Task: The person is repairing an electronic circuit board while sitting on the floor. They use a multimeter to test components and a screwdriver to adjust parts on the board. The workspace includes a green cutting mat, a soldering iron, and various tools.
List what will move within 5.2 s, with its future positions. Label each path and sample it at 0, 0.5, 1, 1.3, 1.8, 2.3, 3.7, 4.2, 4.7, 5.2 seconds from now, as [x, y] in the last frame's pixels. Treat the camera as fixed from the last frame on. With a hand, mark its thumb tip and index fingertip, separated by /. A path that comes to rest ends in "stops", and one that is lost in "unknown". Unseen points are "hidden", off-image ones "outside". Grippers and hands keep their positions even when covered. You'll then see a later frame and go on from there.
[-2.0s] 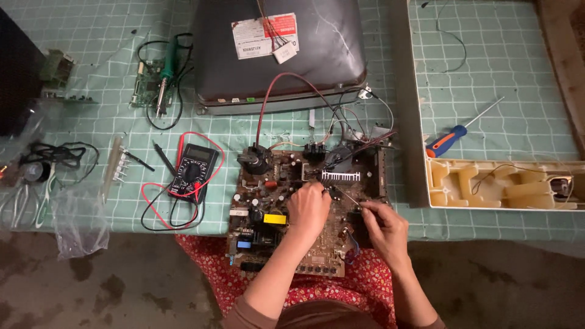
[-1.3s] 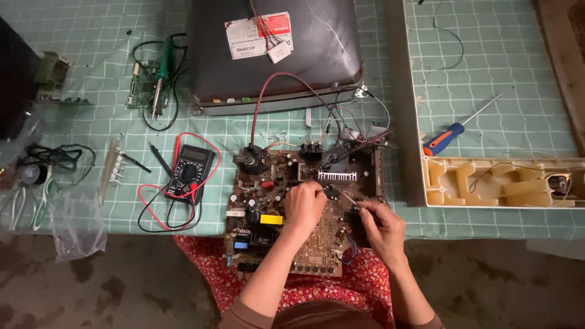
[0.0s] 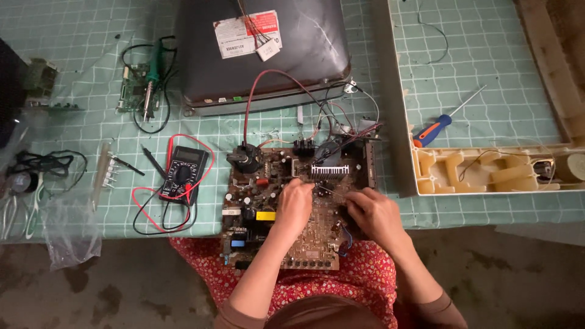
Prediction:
small screwdriver with thin metal shaft: [342, 196] [335, 191] [337, 194] [334, 193] [328, 194] [335, 196] [327, 192] [333, 194] [329, 196] [326, 192]
right hand: [349, 204]/[348, 198] [344, 199]/[340, 195] [343, 199]/[350, 203] [343, 199]/[349, 202] [336, 203]/[338, 204] [340, 203]/[347, 206] [334, 197]/[338, 200] [344, 203]/[347, 205] [342, 209]/[342, 208] [339, 205]/[336, 203]

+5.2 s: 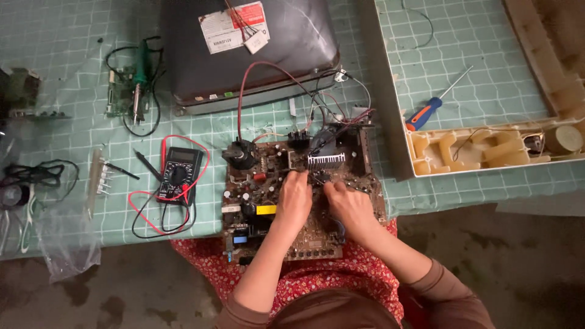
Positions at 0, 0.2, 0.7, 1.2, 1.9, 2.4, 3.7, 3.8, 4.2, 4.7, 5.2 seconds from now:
small screwdriver with thin metal shaft: [324, 184] [326, 183] [333, 187] [330, 187] [328, 186] [344, 185] [348, 184] [347, 183] [341, 187] [333, 188] [329, 191]
left hand: [308, 186]/[308, 173] [308, 187]/[308, 176] [306, 186]/[309, 174] [307, 187]/[310, 175] [309, 188]/[310, 178] [316, 177]/[316, 175] [309, 180]/[313, 177] [309, 180]/[312, 177] [306, 190]/[308, 182] stops
right hand: [338, 195]/[335, 193] [335, 194]/[337, 191] [343, 203]/[336, 190] [338, 200]/[333, 191] [335, 199]/[329, 187] [350, 195]/[344, 185] [354, 194]/[348, 183] [353, 194]/[348, 182] [344, 196]/[339, 188] [340, 199]/[334, 191] [332, 201]/[330, 193]

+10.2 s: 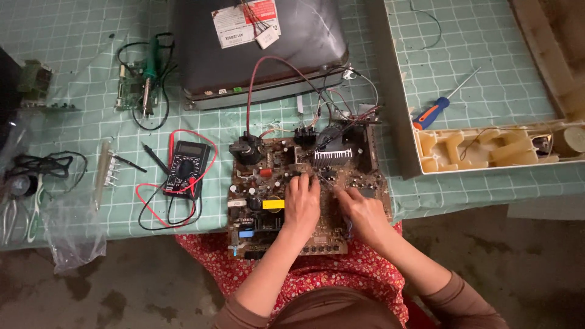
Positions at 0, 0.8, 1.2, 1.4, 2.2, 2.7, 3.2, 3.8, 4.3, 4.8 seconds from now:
small screwdriver with thin metal shaft: [335, 189] [338, 186] [334, 185] [329, 184] [340, 184] [349, 182] stops
left hand: [314, 190]/[315, 179] [313, 188]/[314, 179] [313, 188]/[315, 179] [313, 187]/[314, 178] [317, 186]/[315, 176] [322, 174]/[316, 177] [323, 172]/[317, 175] [315, 174]/[318, 175] stops
right hand: [345, 203]/[338, 193] [342, 197]/[338, 189] [340, 197]/[338, 193] [342, 203]/[333, 190] [346, 196]/[339, 186] [355, 195]/[347, 183] [362, 193]/[354, 178] stops

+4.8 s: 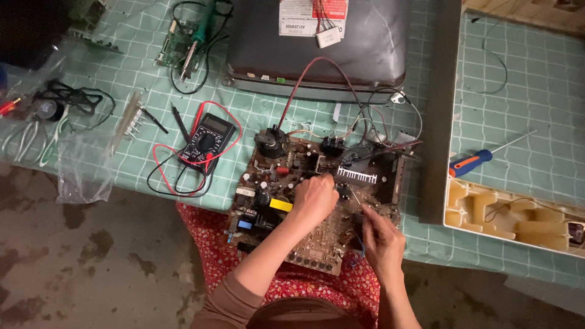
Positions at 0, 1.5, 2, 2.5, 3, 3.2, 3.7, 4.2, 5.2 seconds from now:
small screwdriver with thin metal shaft: [363, 207] [366, 209] [366, 207] [368, 206] [368, 206] [368, 206] [372, 207] [369, 208] [351, 223]
left hand: [327, 189]/[325, 188] [329, 190]/[330, 193] [346, 190]/[332, 186] [339, 192]/[346, 188] [343, 190]/[345, 192] [344, 189]/[343, 193] [343, 191]/[343, 192] [331, 201]/[321, 201] [322, 221]/[323, 205]
right hand: [367, 223]/[365, 207] [371, 222]/[369, 207] [371, 219]/[367, 209] [374, 218]/[370, 207] [374, 218]/[370, 207] [373, 218]/[370, 208] [376, 219]/[373, 207] [373, 219]/[371, 207] [355, 234]/[351, 224]

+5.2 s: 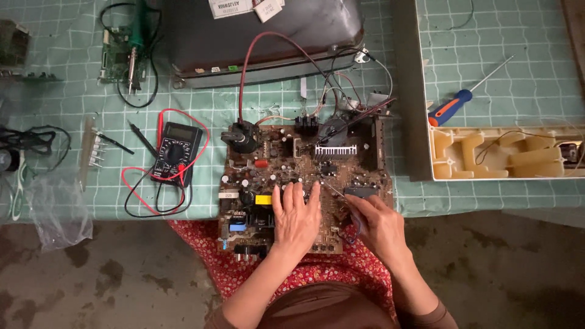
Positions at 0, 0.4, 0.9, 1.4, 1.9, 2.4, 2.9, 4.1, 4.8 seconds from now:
small screwdriver with thin metal shaft: [346, 197] [343, 199] [340, 201] [341, 200] [344, 201] [364, 199] [374, 199] [381, 202] [352, 201]
left hand: [317, 202]/[316, 185] [315, 194]/[312, 184] [312, 184]/[310, 181] [306, 182]/[310, 180] [307, 188]/[314, 189] [327, 184]/[332, 179] [345, 191]/[345, 184] [344, 187]/[348, 188] [290, 284]/[303, 287]
right hand: [352, 208]/[346, 199] [353, 211]/[344, 200] [349, 214]/[342, 202] [350, 215]/[342, 202] [353, 215]/[346, 201] [371, 208]/[366, 200] [381, 208]/[376, 199] [387, 208]/[382, 202] [359, 211]/[358, 197]

